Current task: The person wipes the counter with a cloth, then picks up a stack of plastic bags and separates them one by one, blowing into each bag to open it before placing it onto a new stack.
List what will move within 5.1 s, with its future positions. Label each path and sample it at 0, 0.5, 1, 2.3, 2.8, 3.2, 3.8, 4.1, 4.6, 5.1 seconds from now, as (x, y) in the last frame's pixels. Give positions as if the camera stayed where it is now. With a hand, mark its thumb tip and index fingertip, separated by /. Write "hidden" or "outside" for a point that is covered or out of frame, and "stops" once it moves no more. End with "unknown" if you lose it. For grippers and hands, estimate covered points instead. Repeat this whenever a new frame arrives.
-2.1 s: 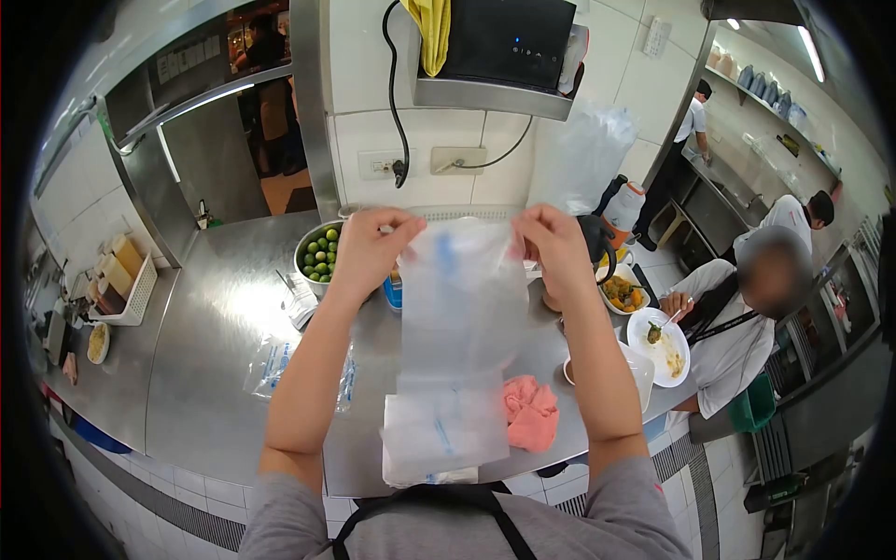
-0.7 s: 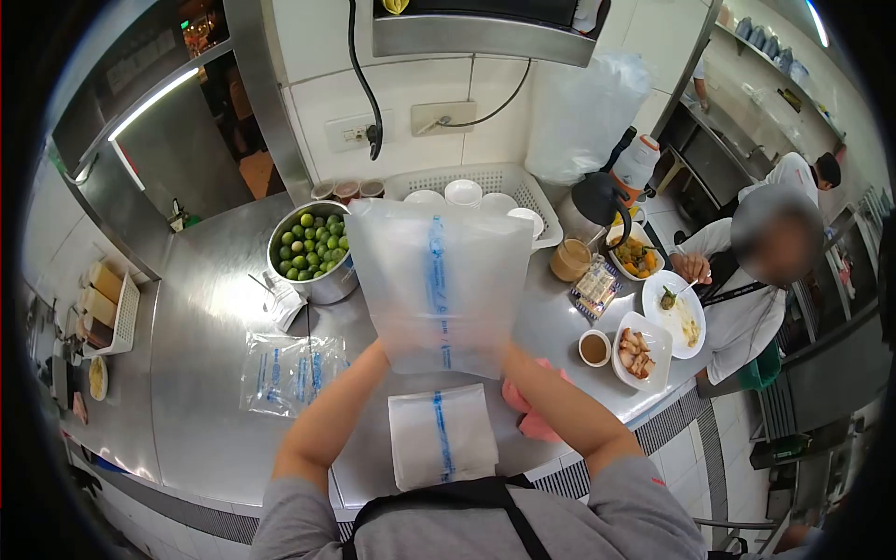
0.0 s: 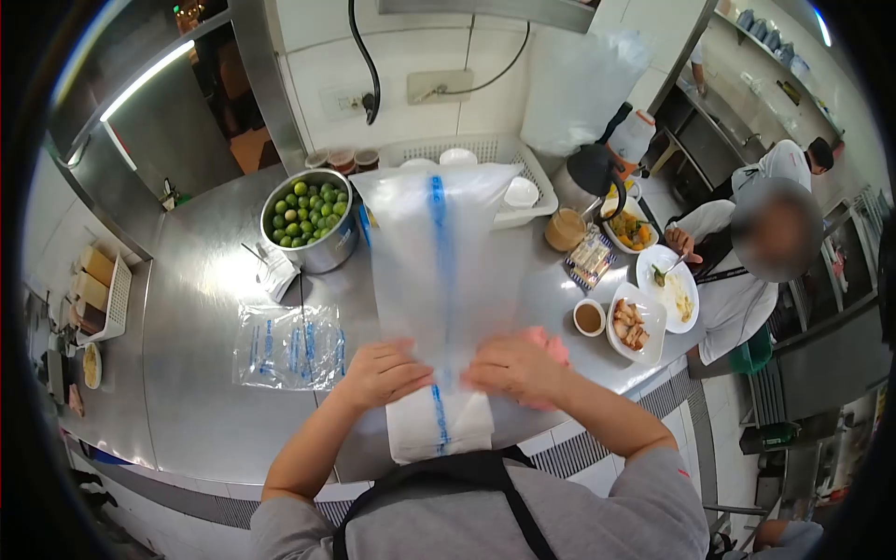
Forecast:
clear blue-striped plastic bag: (445, 343) (440, 395) (461, 264) (442, 241) stops
clear blue-striped plastic bag: hidden hidden hidden hidden (438, 409) (438, 409) (438, 400) (430, 386) (435, 398) (457, 411)
left hand: (426, 378)/(427, 366) (433, 319)/(420, 326) (392, 163)/(397, 170) (420, 308)/(409, 280) (434, 382)/(435, 366) (436, 397)/(427, 372) (416, 357)/(412, 354) (404, 334)/(402, 330) (408, 321)/(394, 316) (391, 308)/(382, 313)
right hand: (478, 379)/(466, 372) (502, 364)/(509, 354) (503, 142)/(497, 147) (462, 325)/(485, 280) (458, 359)/(456, 359) (460, 369)/(464, 359) (463, 353)/(461, 345) (468, 372)/(468, 357) (464, 316)/(460, 308) (507, 284)/(510, 291)

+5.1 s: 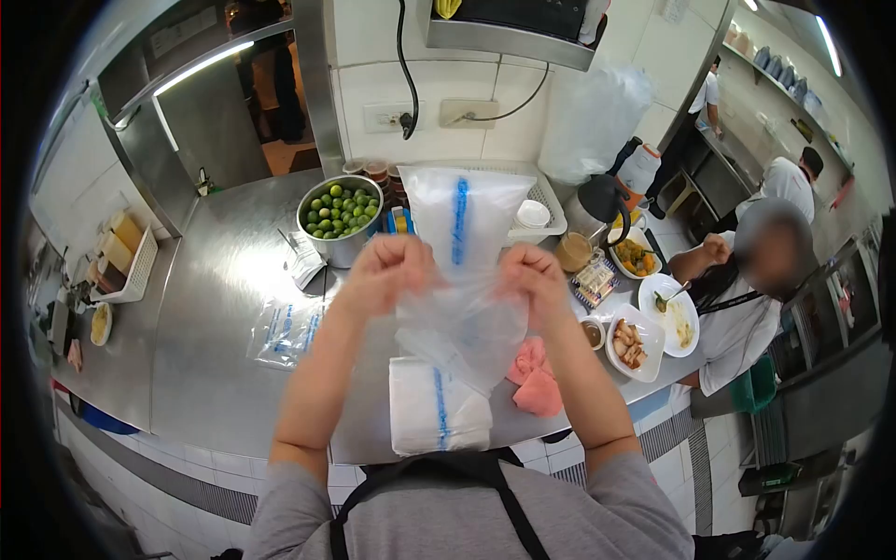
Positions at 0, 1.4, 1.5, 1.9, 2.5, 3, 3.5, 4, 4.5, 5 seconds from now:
clear blue-striped plastic bag: (459, 329) (459, 231) (459, 235) (456, 234) (456, 234) (456, 234) hidden hidden hidden hidden
clear blue-striped plastic bag: hidden hidden hidden (441, 327) (418, 353) (440, 357) (457, 258) (455, 222) (449, 233) (450, 233)
left hand: (415, 266)/(406, 273) (461, 306)/(459, 260) (456, 316)/(455, 272) (471, 410)/(475, 388) (415, 305)/(417, 306) (436, 315)/(434, 328) (424, 164)/(431, 174) (423, 251)/(426, 246) (456, 310)/(440, 264) (434, 374)/(438, 363)
right hand: (510, 265)/(513, 273) (452, 290)/(476, 249) (456, 303)/(473, 264) (499, 392)/(495, 385) (468, 311)/(468, 310) (512, 290)/(506, 296) (504, 181)/(494, 180) (502, 246)/(503, 237) (454, 293)/(467, 263) (466, 375)/(467, 374)

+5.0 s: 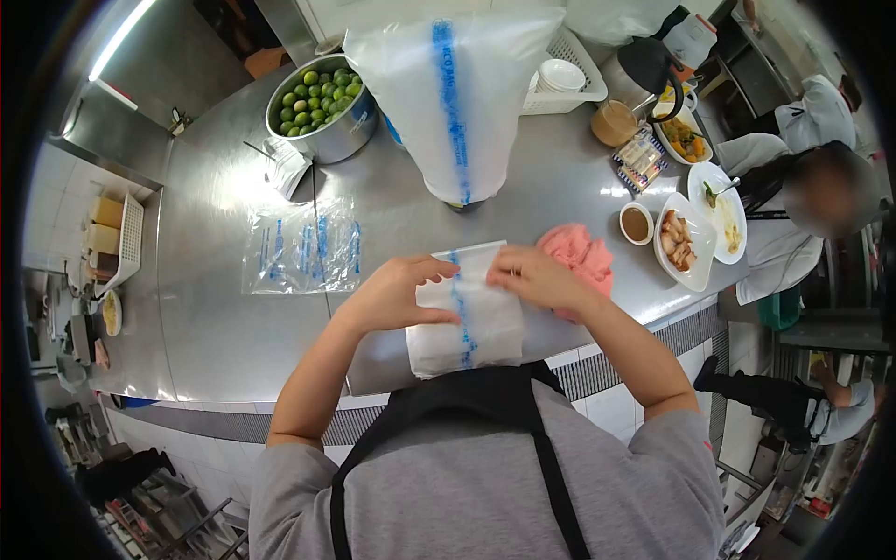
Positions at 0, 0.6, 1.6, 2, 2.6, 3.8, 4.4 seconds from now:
clear blue-striped plastic bag: (463, 305) (458, 276) (458, 232) (454, 160) (459, 151) (445, 110) (445, 110)
left hand: (451, 289)/(455, 274) (428, 251)/(423, 249) (408, 160)/(378, 188) (378, 29)/(379, 65) (419, 124)/(434, 120) (423, 220)/(393, 194) (509, 313)/(516, 309)
right hand: (492, 283)/(493, 280) (504, 256)/(513, 248) (521, 165)/(516, 166) (573, 37)/(570, 43) (504, 108)/(487, 105) (516, 218)/(531, 198) (594, 165)/(591, 149)

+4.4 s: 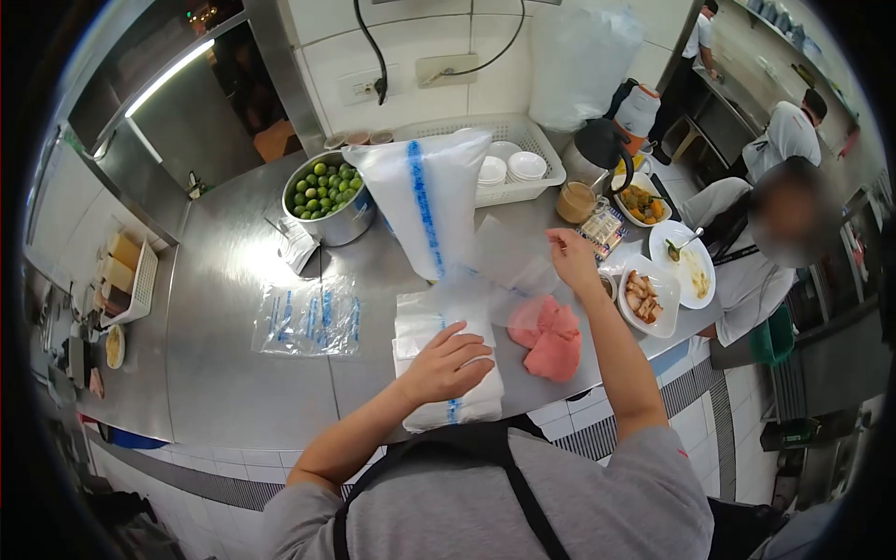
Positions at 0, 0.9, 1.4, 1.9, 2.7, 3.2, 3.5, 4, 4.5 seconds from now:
clear blue-striped plastic bag: (504, 262) (421, 341) (429, 354) (420, 367) (430, 182) (430, 199) (426, 185) (417, 203) (417, 203)
left hand: (483, 364)/(487, 360) (400, 306)/(391, 305) (410, 301)/(398, 314) (373, 292)/(377, 307) (372, 161)/(385, 160) (383, 222)/(396, 217) (450, 234)/(404, 175) (388, 284)/(381, 262) (431, 327)/(429, 317)
right hand: (552, 240)/(549, 227) (486, 323)/(484, 317) (522, 336)/(525, 333) (492, 292)/(492, 297) (460, 157)/(450, 159) (486, 207)/(488, 198) (425, 255)/(454, 195) (521, 310)/(524, 295) (469, 336)/(465, 323)

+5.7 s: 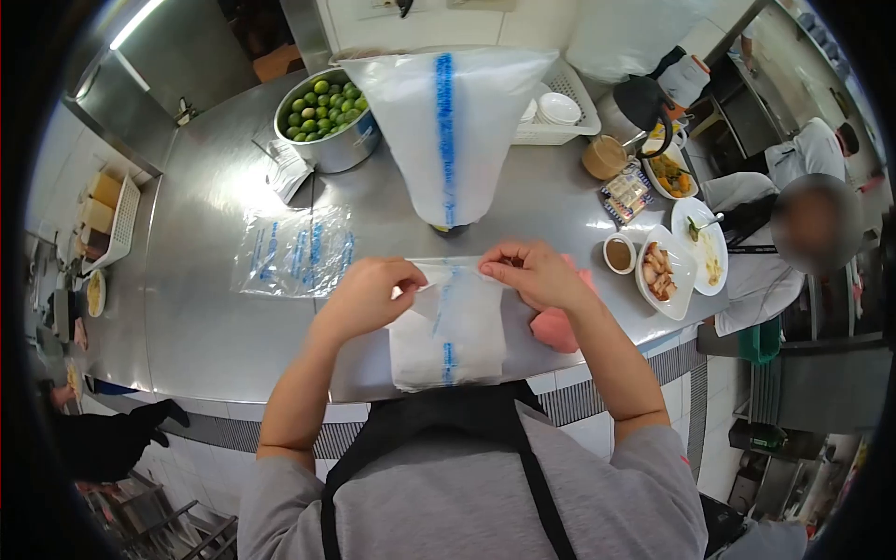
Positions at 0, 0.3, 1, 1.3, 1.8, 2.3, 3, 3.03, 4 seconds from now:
clear blue-striped plastic bag: (448, 301) (456, 293) (445, 278) (444, 269) (432, 251) (469, 165) (450, 123) stops
left hand: (422, 296)/(422, 276) (449, 275)/(449, 236) (421, 233)/(421, 214) (404, 229)/(403, 228) (411, 194)/(389, 204) (399, 43)/(392, 61) (398, 174)/(409, 168) (399, 173)/(412, 163) (502, 268)/(514, 256)
right hand: (485, 268)/(484, 271) (483, 251)/(479, 250) (494, 213)/(488, 221) (485, 208)/(483, 200) (501, 181)/(495, 187) (561, 38)/(554, 47) (496, 167)/(489, 171) (499, 168)/(495, 165) (504, 286)/(509, 279)

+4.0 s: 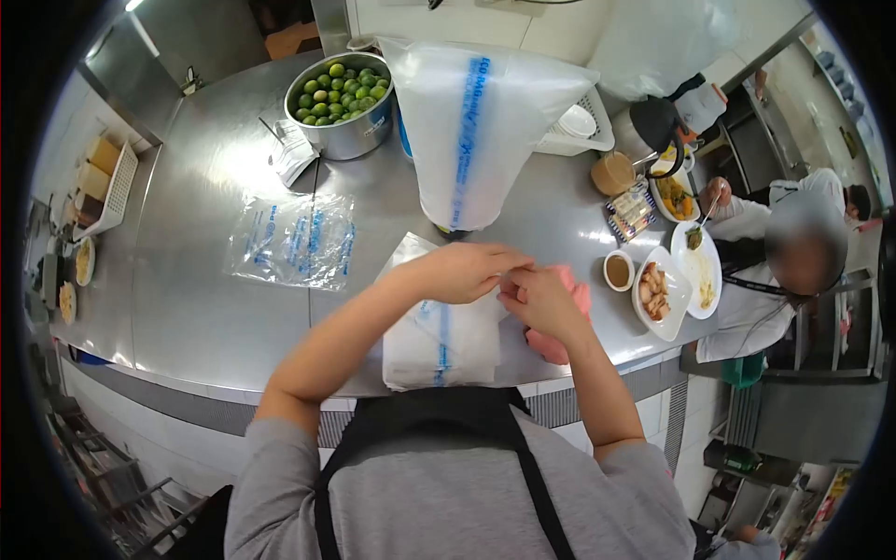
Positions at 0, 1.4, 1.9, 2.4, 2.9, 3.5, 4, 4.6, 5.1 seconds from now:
pink cloth: (557, 325) (557, 325) (557, 325) (557, 325) (557, 325) (557, 325) (557, 325) (553, 294) (282, 317)
clear blue-striped plastic bag: (455, 287) (530, 322) (497, 190) (467, 121) (473, 98) (487, 106) (475, 128) (476, 141) (476, 141)
left hand: (507, 277)/(521, 267) (451, 215)/(448, 225) (421, 48)/(430, 49) (425, 140)/(436, 143) (474, 180)/(466, 123) (440, 103)/(440, 35) (475, 208)/(441, 140) (346, 309)/(341, 295) (255, 340)/(253, 331)
right hand: (506, 294)/(512, 288) (638, 204)/(627, 221) (558, 82)/(518, 76) (515, 152)/(514, 163) (449, 193)/(477, 135) (580, 119)/(579, 62) (499, 184)/(501, 163) (572, 263)/(562, 279) (288, 303)/(282, 292)

